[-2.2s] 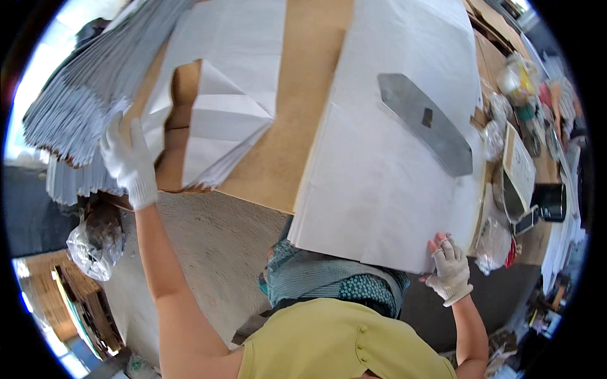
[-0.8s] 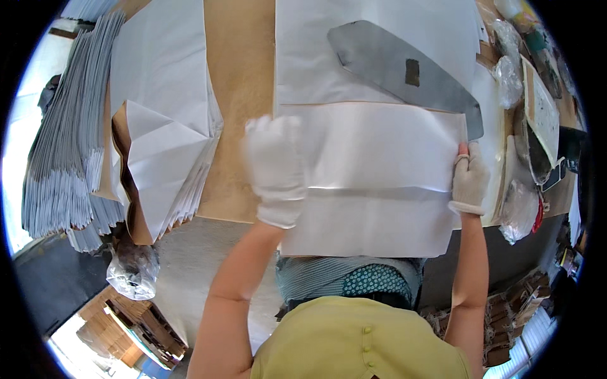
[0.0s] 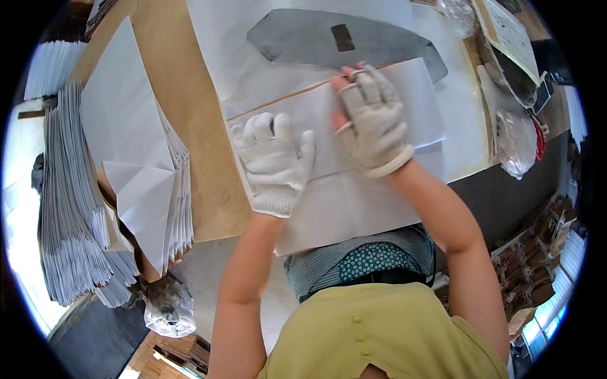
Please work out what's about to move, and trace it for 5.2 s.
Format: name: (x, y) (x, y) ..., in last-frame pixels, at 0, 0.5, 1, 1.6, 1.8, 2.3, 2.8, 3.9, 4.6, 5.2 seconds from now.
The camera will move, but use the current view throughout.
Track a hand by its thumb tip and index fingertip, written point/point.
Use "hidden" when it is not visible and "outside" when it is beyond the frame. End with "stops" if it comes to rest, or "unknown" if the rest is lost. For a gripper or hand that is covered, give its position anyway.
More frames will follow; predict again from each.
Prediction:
white paper bag with brown lining: (322, 85) (320, 49) (331, 94) (336, 96) (335, 87) (307, 62) (318, 87) (320, 75) (316, 50) (331, 104)
left hand: (305, 135)/(287, 120) (308, 114)/(313, 82) (352, 225)/(357, 211) (382, 194)/(371, 173) (382, 182)/(369, 162) (399, 200)/(396, 181) (239, 195)/(234, 173) (303, 147)/(292, 126) (300, 118)/(301, 94) (371, 248)/(365, 244)
right hand: (345, 110)/(345, 79) (425, 89)/(428, 72) (413, 139)/(410, 131) (411, 183)/(411, 173) (402, 264)/(401, 269) (406, 261)/(403, 254) (439, 155)/(429, 142) (432, 100)/(435, 98) (431, 92)/(434, 69) (429, 144)/(429, 128)

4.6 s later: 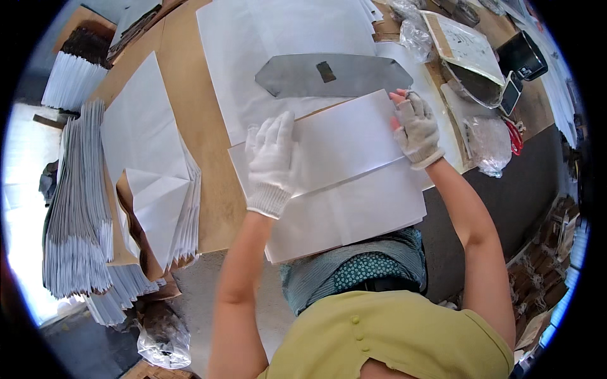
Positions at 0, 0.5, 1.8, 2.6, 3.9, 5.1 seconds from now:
grey metal template plate: (332, 74) (332, 74) (332, 74) (332, 74) (332, 74) (353, 169)
white paper bag with brown lining: (305, 95) (336, 146) (330, 131) (305, 134) stops
left hand: (291, 146)/(291, 126) (354, 253)/(348, 249) (345, 133)/(340, 138) (267, 178)/(270, 155) (293, 187)/(274, 158) (286, 222)/(270, 195)
right hand: (398, 118)/(397, 97) (386, 150)/(384, 137) (380, 188)/(381, 155) (349, 174)/(345, 132) (352, 247)/(339, 243) (434, 140)/(428, 126)

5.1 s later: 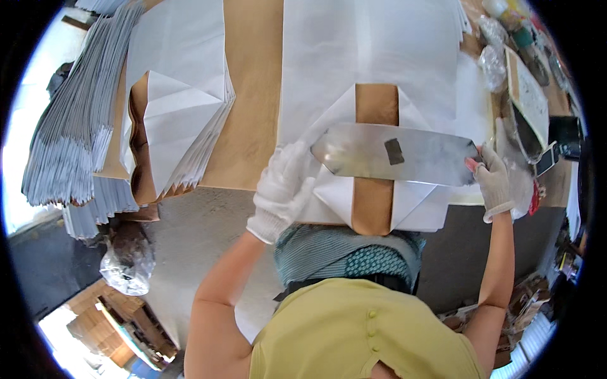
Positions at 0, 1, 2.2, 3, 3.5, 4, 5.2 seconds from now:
grey metal template plate: (394, 153) (366, 157) (351, 171) (351, 171) (359, 152) (406, 75) (396, 65)
white paper bag with brown lining: (365, 90) (365, 90) (366, 108) (374, 85) (362, 50) (182, 52) (179, 64)
white paper bag with brown lining: hidden hidden hidden hidden hidden (371, 73) (375, 105)
left hand: (309, 181)/(305, 147) (328, 191)/(333, 183) (337, 154)/(351, 143) (349, 149)/(355, 128) (272, 149)/(292, 149) (106, 128)/(114, 129) (289, 146)/(286, 150)
right hand: (474, 162)/(472, 147) (433, 171)/(434, 147) (420, 176)/(419, 145) (383, 149)/(379, 128) (427, 173)/(439, 140) (487, 112)/(488, 98) (499, 153)/(488, 147)

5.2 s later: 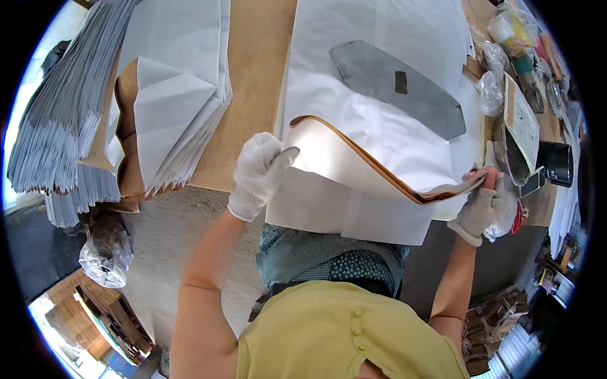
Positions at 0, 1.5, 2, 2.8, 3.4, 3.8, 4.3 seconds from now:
white paper bag with brown lining: (375, 118) (372, 102) (379, 86) (393, 84) stops
left hand: (287, 153)/(283, 157) (341, 127)/(333, 107) (304, 115)/(298, 100) (246, 210)/(247, 200) (294, 158)/(280, 160) (300, 175)/(286, 186) (297, 160)/(277, 166)
right hand: (491, 180)/(480, 173) (347, 126)/(353, 99) (441, 145)/(452, 127) (455, 159)/(456, 150) (457, 163)/(458, 154) (449, 194)/(456, 187) (452, 187)/(460, 181)

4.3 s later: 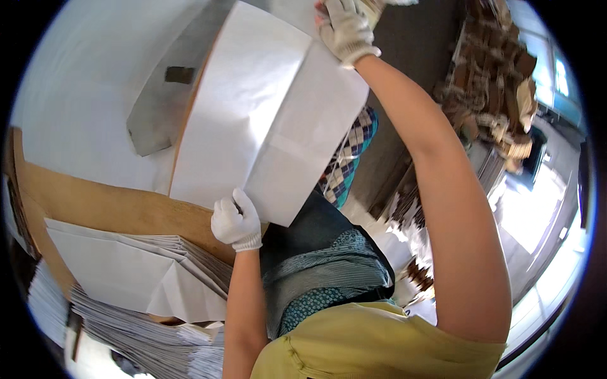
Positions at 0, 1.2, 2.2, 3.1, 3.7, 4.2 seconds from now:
argyle cushion tied with string: (349, 152) (330, 151) (316, 142) (337, 149) (337, 147) (328, 148)
left hand: (236, 189)/(237, 209) (234, 190)/(226, 203) (293, 221)/(287, 212) (317, 200)/(312, 192) (293, 175)/(292, 176) (291, 178)/(294, 175)
right hand: (324, 21)/(321, 8) (320, 197)/(338, 188) (313, 208)/(321, 198) (336, 186)/(336, 179) (335, 195)/(333, 184) (342, 190)/(340, 187)

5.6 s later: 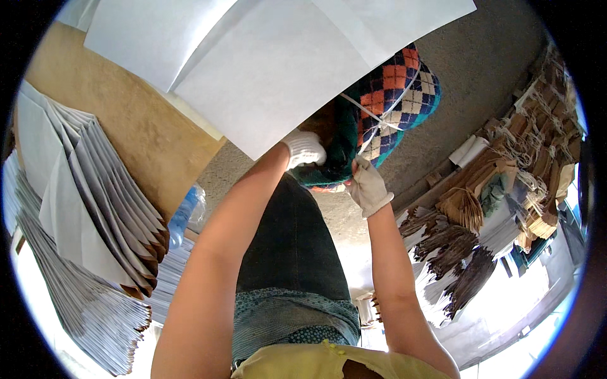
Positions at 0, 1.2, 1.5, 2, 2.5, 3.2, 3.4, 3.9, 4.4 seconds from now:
argyle cushion tied with string: (379, 118) (362, 115) (342, 107) (344, 103) (349, 106) (366, 107) (368, 105) (365, 105) (370, 104)
left hand: (317, 160)/(309, 159) (303, 107)/(302, 116) (262, 90)/(256, 93) (316, 52)/(314, 45) (352, 36)/(339, 31) (346, 36)/(329, 53) (346, 36)/(328, 55) (341, 37)/(324, 53) (353, 108)/(353, 90)
right hand: (352, 166)/(346, 154) (349, 177)/(354, 171) (336, 171)/(336, 167) (386, 146)/(382, 140) (411, 94)/(412, 111) (365, 124)/(380, 115) (366, 121)/(377, 116) (383, 105)/(382, 109) (391, 116)/(384, 115)

